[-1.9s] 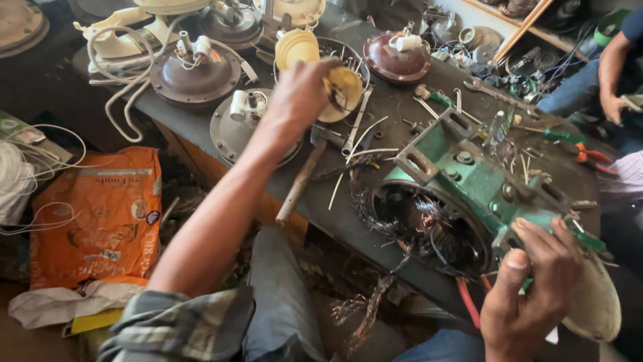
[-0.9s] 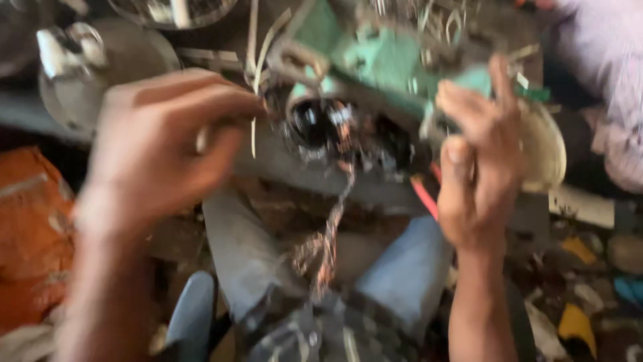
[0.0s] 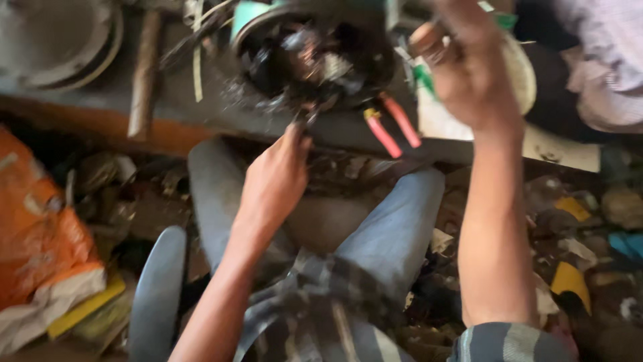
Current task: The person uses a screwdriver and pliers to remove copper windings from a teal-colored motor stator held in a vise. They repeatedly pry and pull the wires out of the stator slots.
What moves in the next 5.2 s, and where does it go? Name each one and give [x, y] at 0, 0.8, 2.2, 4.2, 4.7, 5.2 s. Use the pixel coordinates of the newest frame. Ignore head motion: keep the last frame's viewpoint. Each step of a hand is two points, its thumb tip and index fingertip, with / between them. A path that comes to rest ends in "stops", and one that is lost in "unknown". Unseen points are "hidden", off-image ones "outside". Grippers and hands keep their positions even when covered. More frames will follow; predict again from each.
teal motor stator: [327, 42] [323, 44] [323, 44] [339, 71] [338, 68] [338, 65]
green-handled screwdriver: [418, 70] hidden [373, 139] stops
twisted copper wire bundle: [299, 126] [298, 185] stops
left hand: [307, 139]/[302, 125] [261, 77]/[211, 40] [296, 133]/[293, 131] [259, 63]/[261, 68] unknown
right hand: [438, 26]/[438, 15] [458, 79]/[452, 58] [371, 144]/[363, 122] [360, 134]/[357, 122] stops

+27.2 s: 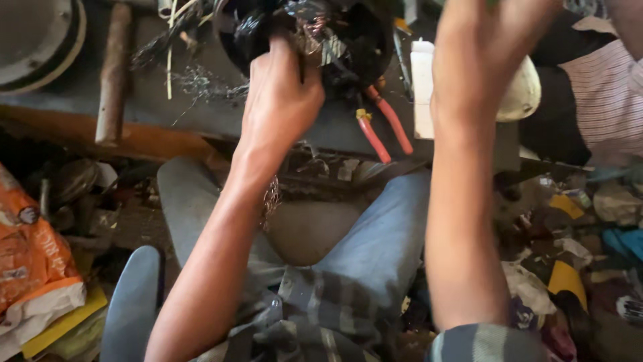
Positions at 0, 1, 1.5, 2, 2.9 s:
teal motor stator: [311, 30] [329, 14] stops
green-handled screwdriver: [405, 70] [416, 108] [415, 118] stops
twisted copper wire bundle: [272, 193] [272, 193] [272, 193] [289, 183] [288, 153]
left hand: [310, 56]/[296, 50] [269, 149]/[277, 137] [256, 150]/[267, 142] [275, 183]/[289, 193] [294, 172]/[288, 158]

